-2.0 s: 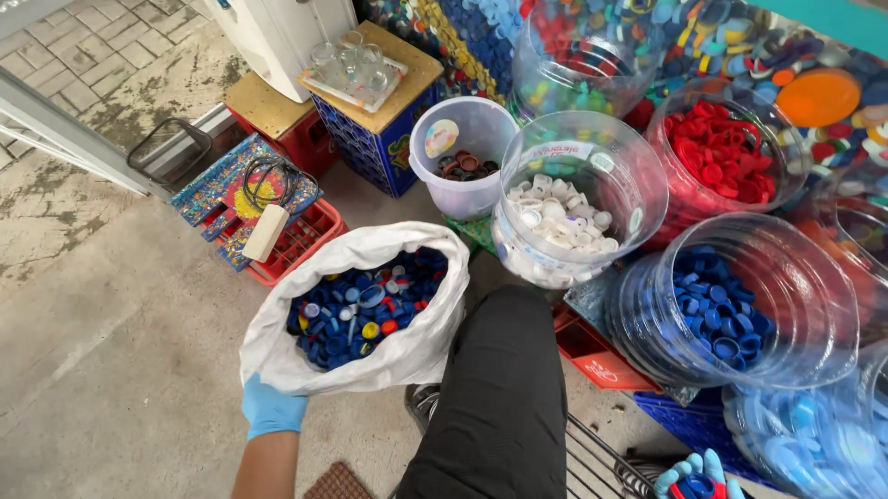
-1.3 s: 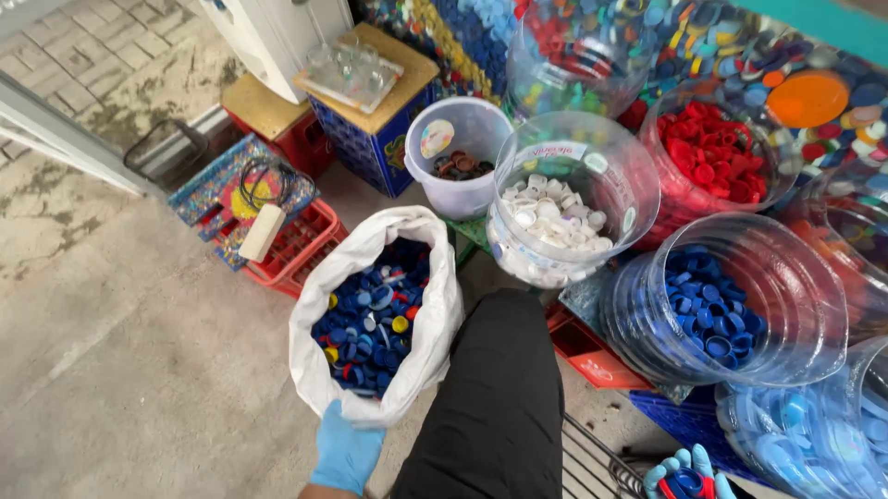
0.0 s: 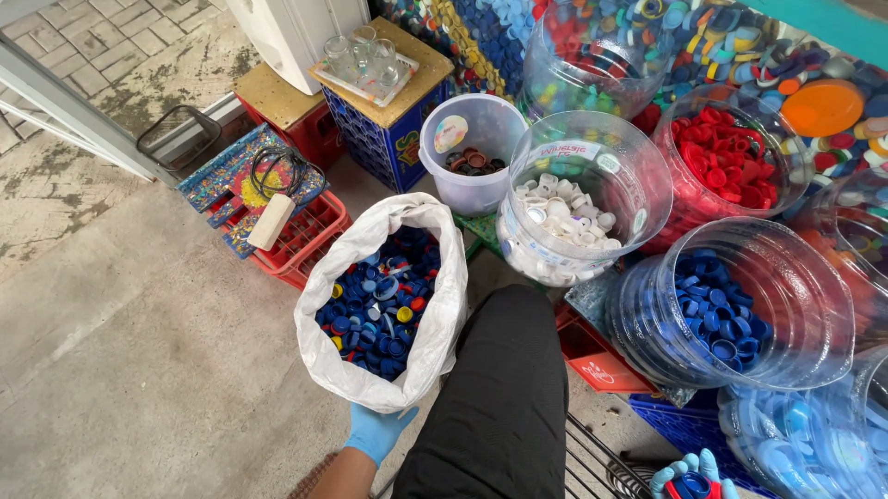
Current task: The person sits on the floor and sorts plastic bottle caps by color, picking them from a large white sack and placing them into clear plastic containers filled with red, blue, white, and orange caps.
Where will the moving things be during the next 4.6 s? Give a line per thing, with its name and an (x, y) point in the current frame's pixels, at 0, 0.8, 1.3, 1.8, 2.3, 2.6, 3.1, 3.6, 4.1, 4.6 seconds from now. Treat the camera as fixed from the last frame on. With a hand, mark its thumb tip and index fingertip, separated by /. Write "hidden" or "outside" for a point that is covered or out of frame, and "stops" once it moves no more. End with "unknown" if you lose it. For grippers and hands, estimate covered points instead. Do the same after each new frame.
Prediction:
white sack of mixed bottle caps: (382, 302) (403, 276) stops
handful of red and blue bottle caps: hidden hidden (702, 491) (678, 469) (689, 465) (680, 458) (686, 462) (687, 463) (692, 462) (678, 456)
red bottle cap: hidden hidden hidden hidden hidden (663, 465) (666, 467) (709, 486) (826, 377) hidden
left hand: (358, 383)/(385, 377) (356, 397)/(376, 391) (277, 365)/(244, 344) (670, 498)/(730, 492) outside/(727, 490) (755, 427)/(801, 416) (771, 461)/(797, 452) (706, 480)/(701, 472) (814, 364)/(813, 369) (793, 153)/(802, 124)

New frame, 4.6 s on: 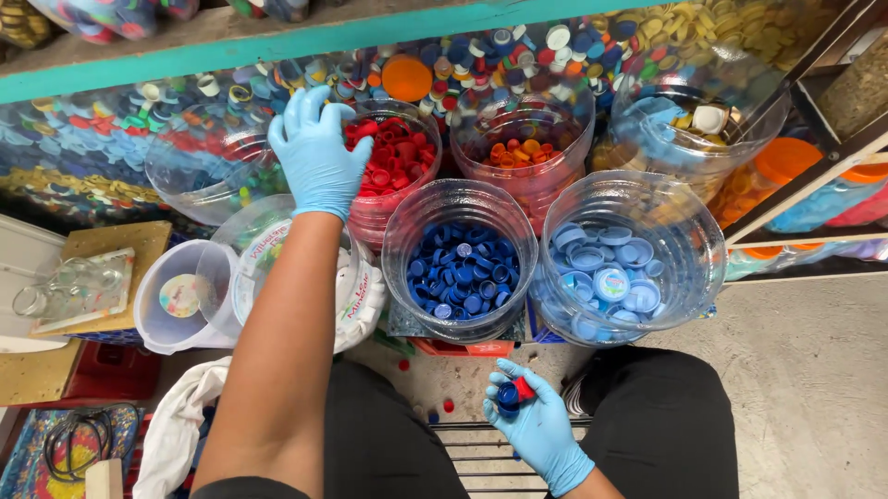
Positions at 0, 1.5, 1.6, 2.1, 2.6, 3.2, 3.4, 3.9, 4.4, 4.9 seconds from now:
handful of red and blue bottle caps: (512, 395) (517, 397) (518, 398) (525, 392) (526, 392) (536, 381) (535, 381) (533, 385) (529, 389) (531, 397)
red bottle cap: hidden hidden hidden hidden hidden hidden hidden hidden (520, 395) (536, 408)
left hand: (370, 141)/(350, 121) (479, 317)/(479, 316) (474, 301)/(473, 297) (529, 413)/(526, 373) (524, 415)/(521, 394) (476, 300)/(450, 254) (524, 365)/(514, 319) (532, 393)/(530, 374) (528, 404)/(525, 384) (538, 417)/(537, 399)
right hand: (523, 368)/(500, 361) (531, 369)/(504, 361) (531, 368)/(505, 360) (541, 364)/(514, 353) (542, 363)/(514, 352) (545, 362)/(518, 351) (545, 362)/(516, 351) (544, 363)/(516, 349) (537, 363)/(513, 348) (540, 362)/(524, 374)

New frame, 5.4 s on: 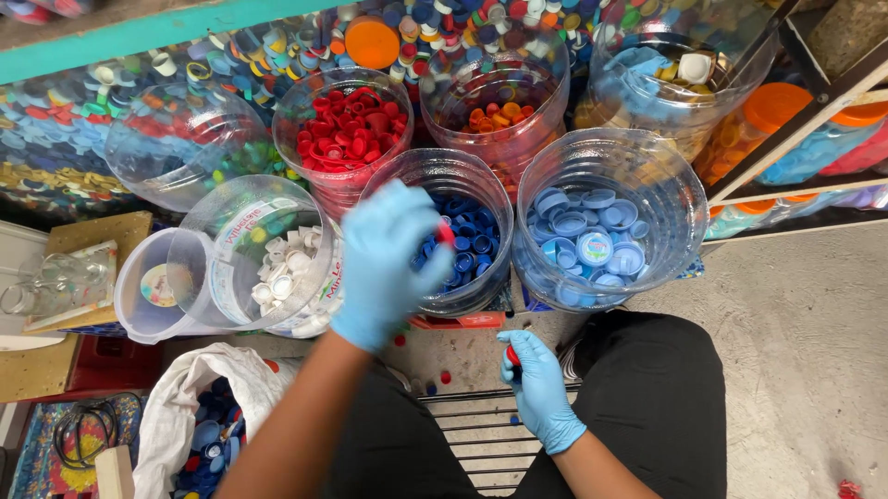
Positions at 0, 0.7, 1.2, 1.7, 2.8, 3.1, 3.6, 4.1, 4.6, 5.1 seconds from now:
handful of red and blue bottle caps: (513, 359) (507, 356) (515, 365) (513, 377) (509, 376) (505, 375) hidden hidden hidden hidden
left hand: (441, 234)/(438, 226) (453, 239)/(461, 210) (507, 363)/(508, 361) (513, 363)/(512, 364) (430, 262)/(450, 244) (508, 389)/(516, 354) (437, 252)/(409, 197) (257, 345)/(242, 334) (279, 348)/(240, 316) (308, 398)/(292, 366)
right hand: (514, 333)/(499, 337) (513, 332)/(491, 342) (518, 336)/(504, 353) (512, 345)/(509, 363) (523, 329)/(484, 340) (529, 326)/(484, 325) (524, 330)/(474, 332) (510, 343)/(473, 341) (492, 360)/(466, 356) (490, 363)/(470, 361)

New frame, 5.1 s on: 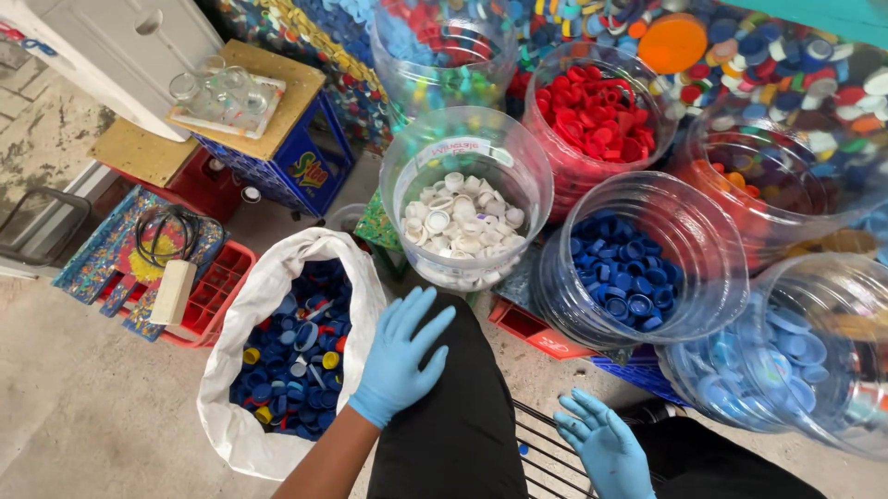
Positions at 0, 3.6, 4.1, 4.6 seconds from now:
small lavender bucket of dark caps: (347, 225) (311, 152) (305, 130) (347, 163)
left hand: (442, 344)/(451, 309) (329, 199)/(329, 211) (325, 175)/(323, 183) (354, 210)/(348, 217)

